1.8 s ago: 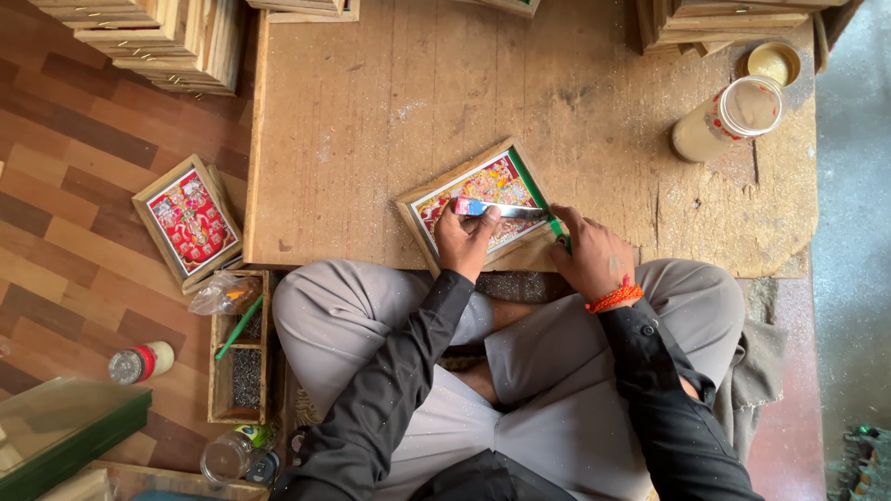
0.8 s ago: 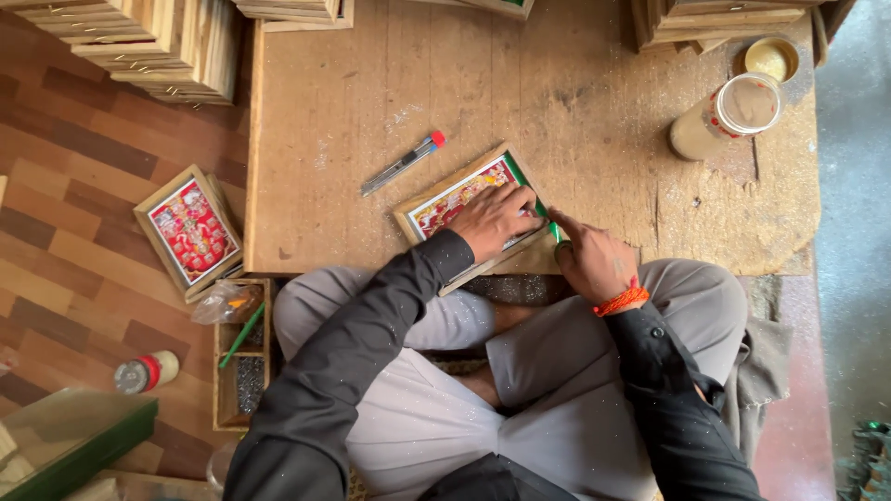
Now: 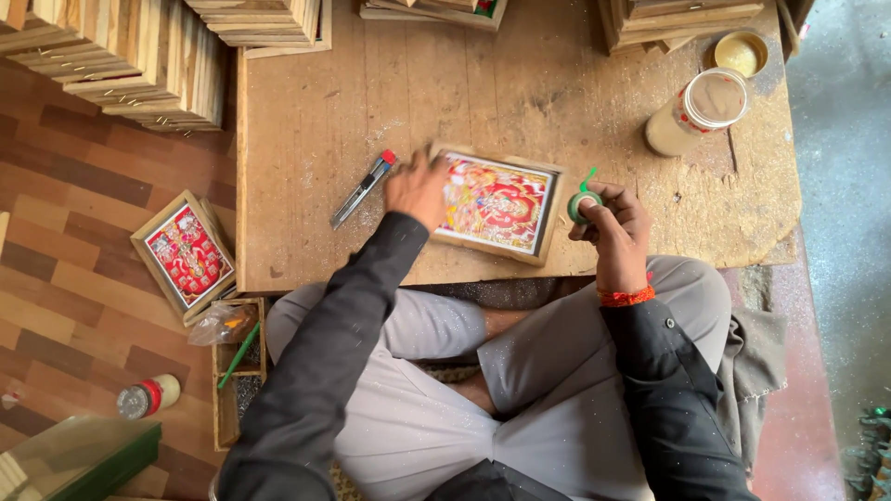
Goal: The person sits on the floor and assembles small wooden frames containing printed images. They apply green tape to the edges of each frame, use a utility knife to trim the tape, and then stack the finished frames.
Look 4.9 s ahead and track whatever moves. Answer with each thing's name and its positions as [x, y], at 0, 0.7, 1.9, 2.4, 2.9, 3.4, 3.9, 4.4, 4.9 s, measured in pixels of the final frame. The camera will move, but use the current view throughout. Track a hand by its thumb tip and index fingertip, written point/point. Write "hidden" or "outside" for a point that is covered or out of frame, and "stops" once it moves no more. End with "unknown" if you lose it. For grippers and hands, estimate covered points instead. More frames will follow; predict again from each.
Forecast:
roll of green tape: [585, 207] [541, 241] [550, 244] [544, 251] [549, 272] [544, 264] [540, 261] [543, 253] [543, 254]
wooden frame with red and yellow deity print: [493, 203] [465, 231] stops
left hand: [434, 193]/[438, 161] [525, 223]/[523, 221] [532, 251]/[534, 243] [513, 242]/[524, 244] [509, 179]/[501, 180] [509, 181]/[504, 182] [505, 172]/[494, 163] [478, 191]/[496, 175] [485, 204]/[509, 200]
right hand: [591, 202]/[589, 188] [534, 244]/[540, 218] [549, 251]/[559, 237] [540, 251]/[548, 243] [539, 265]/[542, 257] [542, 269]/[537, 245] [534, 269]/[536, 239] [538, 258]/[541, 228] [540, 257]/[541, 226]

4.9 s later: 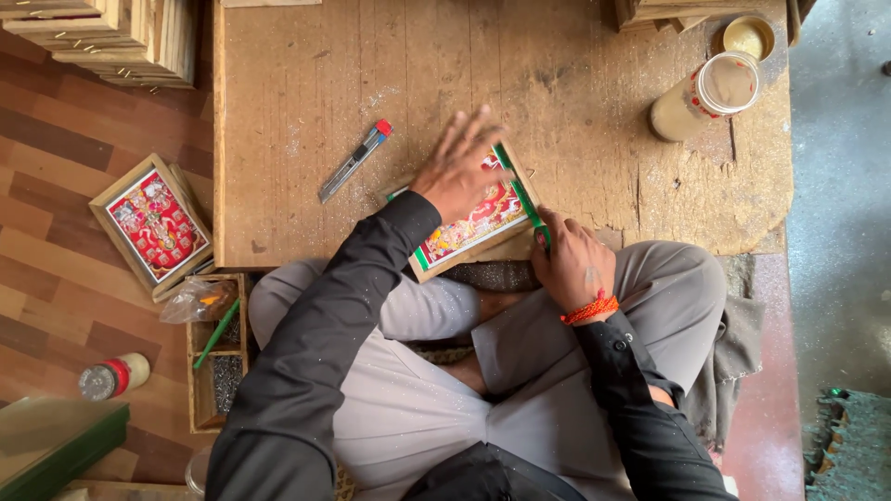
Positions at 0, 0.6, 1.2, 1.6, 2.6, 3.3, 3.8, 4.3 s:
utility knife with red and blue end: [355, 161] [358, 150] [479, 157] [517, 177] [380, 148] stops
roll of green tape: [543, 237] [544, 233] [546, 236] [545, 237] [550, 232] [593, 200] [582, 202] [578, 201]
wooden frame with red and yellow deity print: [464, 207] [464, 207] [464, 207] [464, 207] [464, 207] [461, 8] outside outside
left hand: [484, 183]/[508, 180] [388, 154]/[374, 129] [488, 151]/[473, 140] [523, 172]/[507, 163] [504, 215]/[535, 210] [466, 99]/[486, 78] [250, 153]/[237, 143] [196, 213]/[171, 208]
right hand: [539, 239]/[542, 208] [537, 241]/[542, 207] [536, 242]/[542, 208] [538, 246]/[542, 208] [543, 235]/[549, 200] [595, 205]/[615, 176] [583, 208]/[601, 177] [574, 204]/[596, 179]

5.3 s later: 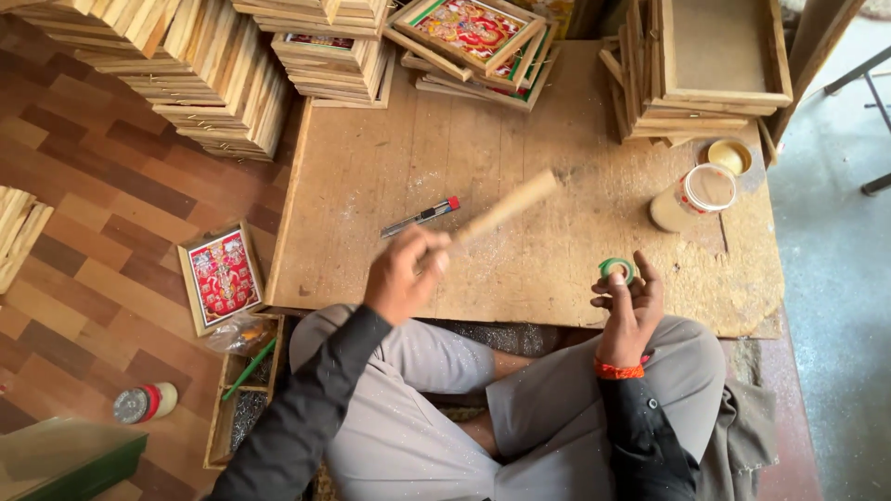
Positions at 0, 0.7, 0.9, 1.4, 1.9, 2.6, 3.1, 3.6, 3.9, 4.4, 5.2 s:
utility knife with red and blue end: [420, 217] [420, 217] [420, 217] [420, 217] [420, 217] [420, 217] [420, 217] [436, 204] [514, 233] [528, 246] [420, 183]
roll of green tape: [617, 271] [559, 287] [562, 288] [561, 304] [552, 298] [554, 289] [557, 293] [557, 296] [563, 301] [561, 299] [569, 291]
wooden frame with red deity print: [487, 218] [486, 271] stops
left hand: [440, 261]/[439, 247] [548, 297]/[545, 289] [539, 287]/[540, 289] [519, 228]/[512, 229] [520, 227]/[510, 228] [525, 269]/[542, 271] [503, 234]/[512, 222] [444, 209]/[436, 201] [521, 234]/[504, 225] [530, 244]/[516, 239] [520, 285]/[546, 285]
right hand: [617, 276]/[636, 254] [558, 292]/[569, 277] [555, 292]/[567, 280] [558, 304]/[555, 288] [556, 305]/[549, 286] [553, 302]/[552, 268] [554, 304]/[554, 268] [553, 305]/[553, 265] [552, 306]/[553, 267] [553, 307]/[552, 267] [563, 288]/[565, 257]

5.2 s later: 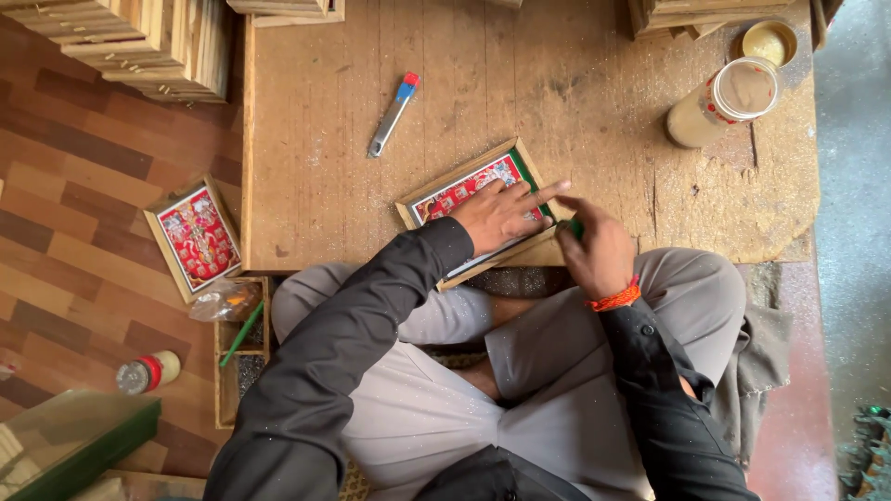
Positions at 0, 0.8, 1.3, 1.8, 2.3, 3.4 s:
roll of green tape: [571, 230] [590, 203] [564, 219] [564, 247] hidden [561, 237]
wooden frame with red deity print: [477, 212] [491, 193] [483, 203] stops
left hand: [517, 225]/[546, 222] [436, 207]/[425, 187] [547, 207]/[545, 210] [524, 155]/[517, 154] [520, 155]/[519, 153] [520, 221]/[549, 227]
right hand: [565, 226]/[567, 191] [591, 198]/[618, 165] [554, 220]/[574, 178] [563, 244]/[557, 227] [561, 249]/[553, 218] [556, 246]/[562, 206]

